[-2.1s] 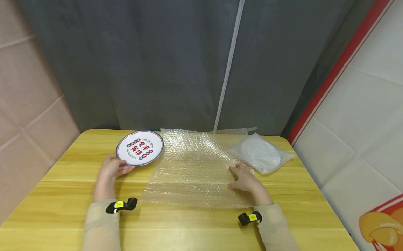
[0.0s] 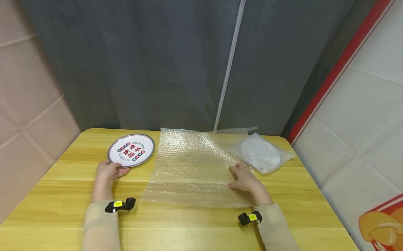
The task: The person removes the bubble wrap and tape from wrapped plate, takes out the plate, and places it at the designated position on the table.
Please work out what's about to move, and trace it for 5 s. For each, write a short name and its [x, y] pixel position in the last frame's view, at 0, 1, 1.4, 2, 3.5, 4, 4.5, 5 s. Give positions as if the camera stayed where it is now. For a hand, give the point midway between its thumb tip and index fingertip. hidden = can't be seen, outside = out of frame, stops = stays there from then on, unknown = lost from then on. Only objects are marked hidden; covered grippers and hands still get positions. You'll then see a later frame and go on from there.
left hand: [113, 164] [116, 165] [113, 162] [135, 149] [220, 155] [240, 161] [253, 165] [258, 167]

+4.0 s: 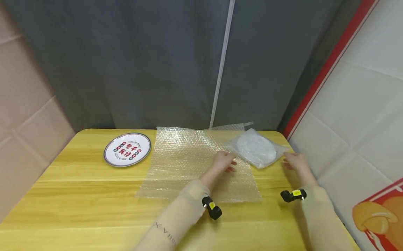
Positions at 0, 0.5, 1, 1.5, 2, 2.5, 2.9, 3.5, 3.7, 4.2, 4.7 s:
white plate with blue rim: [256, 149] [256, 149] [256, 149] [256, 149] [257, 148] [258, 149] [260, 149] [266, 148] [270, 147] [273, 147] [275, 144]
whitish bubble wrap wrapper: [256, 149] [256, 149] [256, 149] [256, 149] [257, 148] [258, 149] [260, 150] [267, 148] [271, 147] [274, 147] [276, 144]
left hand: [236, 158] [248, 161] [254, 163] [256, 164] [259, 163] [259, 164] [259, 163] [265, 161] [267, 160] [266, 158] [262, 153]
right hand: [288, 157] [287, 155] [280, 157] [275, 160] [273, 161] [274, 163] [277, 164] [283, 164] [286, 164] [290, 164] [293, 162]

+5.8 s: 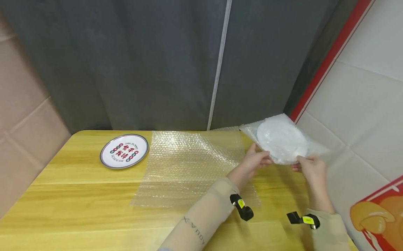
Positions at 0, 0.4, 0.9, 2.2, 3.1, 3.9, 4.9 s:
white plate with blue rim: [282, 139] [282, 135] [271, 135] [237, 140] [214, 143] [201, 148] [198, 154]
whitish bubble wrap wrapper: [283, 139] [283, 135] [272, 135] [237, 139] [214, 142] [201, 147] [198, 154]
left hand: [264, 148] [264, 144] [258, 146] [225, 152] [202, 155] [191, 161] [189, 167]
right hand: [301, 157] [302, 153] [292, 153] [256, 155] [232, 157] [220, 161] [217, 166]

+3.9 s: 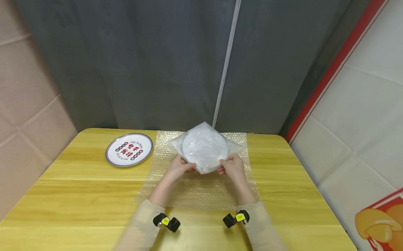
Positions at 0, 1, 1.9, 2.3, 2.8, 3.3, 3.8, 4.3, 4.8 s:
white plate with blue rim: [205, 149] [202, 155] [200, 159] stops
whitish bubble wrap wrapper: [205, 148] [202, 154] [200, 159] stops
left hand: [194, 161] [193, 167] [191, 173] [186, 171] [183, 170] stops
right hand: [224, 162] [221, 167] [219, 171] [218, 171] [218, 172] [223, 166] [210, 162] [192, 169] [185, 172]

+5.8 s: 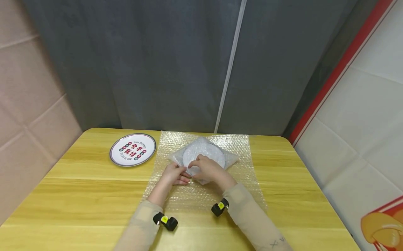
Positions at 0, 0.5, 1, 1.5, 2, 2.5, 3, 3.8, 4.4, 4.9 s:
left hand: [185, 169] [185, 169] [185, 169] [185, 169] [185, 169] [185, 169] [185, 169] [170, 161] stops
right hand: [190, 175] [191, 176] [193, 176] [195, 171] [207, 171] [214, 165] [219, 159] [226, 154] [229, 151] [231, 150]

